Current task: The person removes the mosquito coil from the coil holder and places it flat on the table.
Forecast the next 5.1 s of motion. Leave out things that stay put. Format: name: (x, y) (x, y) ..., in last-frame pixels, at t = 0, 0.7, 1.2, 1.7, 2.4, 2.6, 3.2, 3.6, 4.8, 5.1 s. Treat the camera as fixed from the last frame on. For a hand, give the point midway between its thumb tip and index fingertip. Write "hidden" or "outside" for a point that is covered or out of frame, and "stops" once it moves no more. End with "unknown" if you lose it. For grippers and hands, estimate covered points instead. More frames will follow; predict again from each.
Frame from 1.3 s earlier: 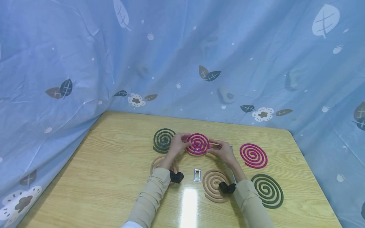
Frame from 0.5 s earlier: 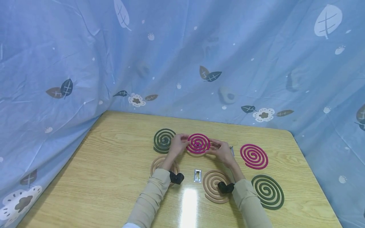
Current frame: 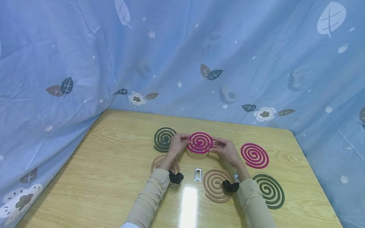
small magenta mosquito coil: (200, 142) (205, 145) (208, 147) (212, 149) (215, 153) stops
left hand: (191, 139) (196, 143) (199, 146) (203, 149) (207, 152) stops
right hand: (212, 145) (216, 147) (220, 149) (224, 151) (228, 156) stops

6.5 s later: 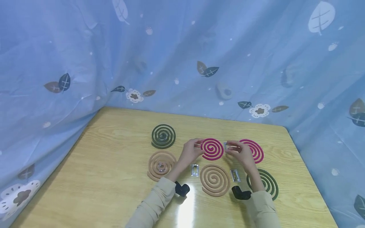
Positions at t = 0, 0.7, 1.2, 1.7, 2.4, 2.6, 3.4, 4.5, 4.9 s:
tan mosquito coil: (163, 166) (163, 166) (163, 166) (163, 166) (162, 166) (162, 166) (162, 165) (173, 176) (177, 180)
left hand: (205, 147) (191, 155) (167, 162) (151, 163) (151, 163) (151, 163) (150, 164) (161, 174) (164, 178)
right hand: (228, 147) (221, 158) (204, 169) (183, 170) (174, 167) (173, 167) (175, 167) (187, 177) (191, 181)

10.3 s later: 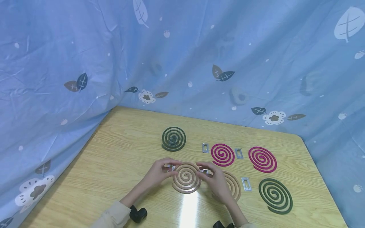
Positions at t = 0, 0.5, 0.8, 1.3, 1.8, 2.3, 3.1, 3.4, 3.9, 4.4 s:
left hand: (180, 170) (181, 161) (177, 154) (172, 145) (166, 139) (164, 136) (164, 136) (164, 135) (166, 135) (169, 141)
right hand: (197, 170) (192, 163) (191, 158) (188, 149) (188, 142) (187, 139) (186, 140) (186, 139) (187, 138) (191, 142)

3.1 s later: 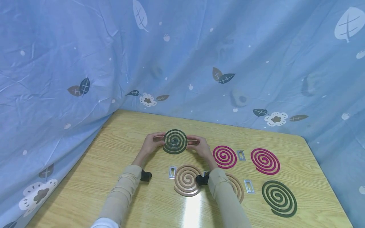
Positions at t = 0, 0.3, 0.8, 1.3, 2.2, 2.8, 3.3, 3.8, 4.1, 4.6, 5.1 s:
small dark green mosquito coil: (175, 141) (176, 140) (177, 139) (180, 143) (187, 148) (190, 149) stops
left hand: (166, 139) (166, 137) (167, 138) (170, 143) (176, 148) (179, 147) (180, 145) (181, 146) stops
right hand: (187, 142) (187, 141) (188, 140) (193, 144) (199, 152) stops

